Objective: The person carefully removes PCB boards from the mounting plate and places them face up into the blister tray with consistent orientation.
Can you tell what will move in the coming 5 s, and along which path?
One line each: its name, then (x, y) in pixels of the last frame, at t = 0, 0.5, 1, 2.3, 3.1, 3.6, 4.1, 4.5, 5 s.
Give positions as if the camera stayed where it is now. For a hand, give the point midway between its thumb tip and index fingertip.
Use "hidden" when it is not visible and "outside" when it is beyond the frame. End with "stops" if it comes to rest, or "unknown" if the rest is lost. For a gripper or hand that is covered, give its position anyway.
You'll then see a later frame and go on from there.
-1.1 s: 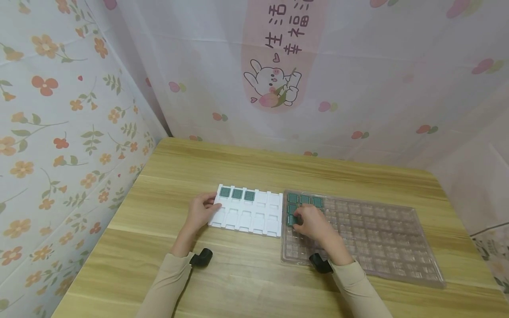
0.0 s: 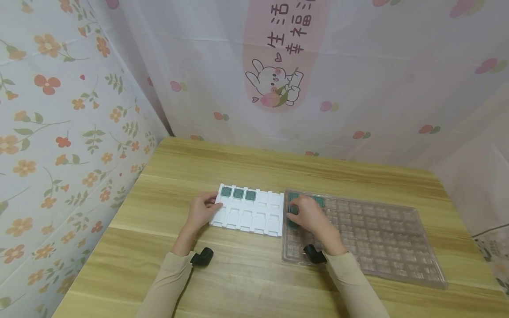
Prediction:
small green PCB board: (251, 195) (251, 195) (251, 195) (251, 195) (251, 196) (251, 195) (252, 195) (255, 197) (263, 200)
right hand: (291, 213) (277, 206) (268, 202) (255, 196) (254, 197) (254, 197) (256, 197) (260, 199) (267, 202)

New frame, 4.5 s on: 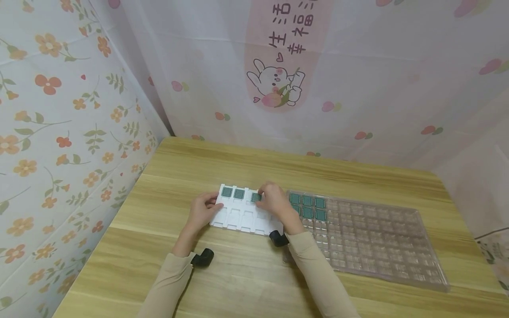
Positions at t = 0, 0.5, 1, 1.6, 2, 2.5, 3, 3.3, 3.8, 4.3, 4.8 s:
small green PCB board: (256, 198) (263, 200) (274, 203) (290, 206) (301, 214) (308, 222) stops
right hand: (260, 200) (268, 203) (278, 205) (294, 210) (305, 217) (314, 225) (314, 226) (313, 226) (304, 216) (291, 208) (271, 200)

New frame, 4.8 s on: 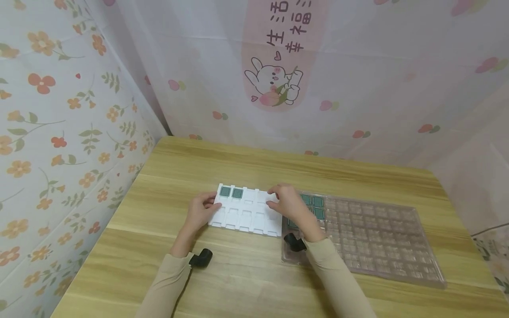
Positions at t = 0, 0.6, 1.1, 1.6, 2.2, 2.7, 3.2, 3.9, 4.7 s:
small green PCB board: (237, 193) (237, 193) (237, 193) (238, 193) (238, 193) (237, 193) (238, 191) (247, 192) (269, 197)
right hand: (270, 200) (253, 196) (246, 194) (241, 195) (242, 196) (241, 196) (241, 194) (250, 195) (272, 199)

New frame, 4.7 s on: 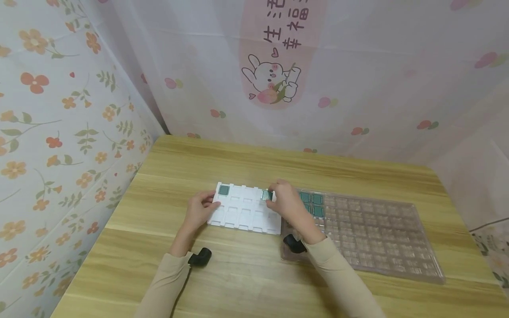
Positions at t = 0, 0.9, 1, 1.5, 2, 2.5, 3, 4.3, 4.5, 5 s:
small green PCB board: (267, 195) (294, 208) (298, 209) (317, 219) (320, 222) stops
right hand: (270, 198) (298, 211) (303, 212) (322, 222) (325, 225) (325, 226) (322, 219) (270, 201) (263, 199) (251, 196)

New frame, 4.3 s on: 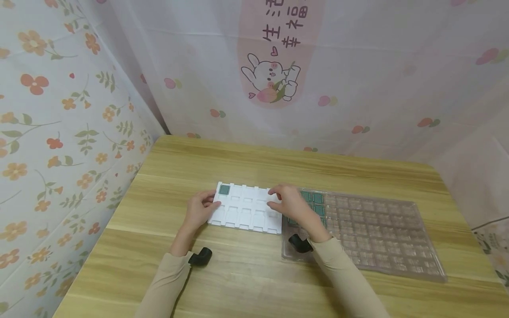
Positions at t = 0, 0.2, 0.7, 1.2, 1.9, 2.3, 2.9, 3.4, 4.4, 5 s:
right hand: (270, 201) (263, 198) (251, 196) (242, 193) (235, 190) (230, 189) (228, 190) (228, 193) (230, 192) (235, 194)

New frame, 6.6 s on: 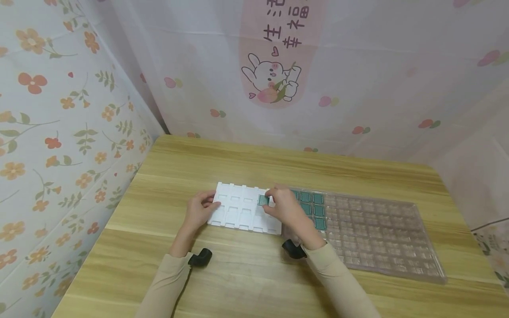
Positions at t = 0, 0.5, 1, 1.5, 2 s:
small green PCB board: (263, 201) (273, 203) (283, 207) (297, 217) (307, 231)
right hand: (267, 203) (277, 207) (286, 210) (301, 220) (310, 233)

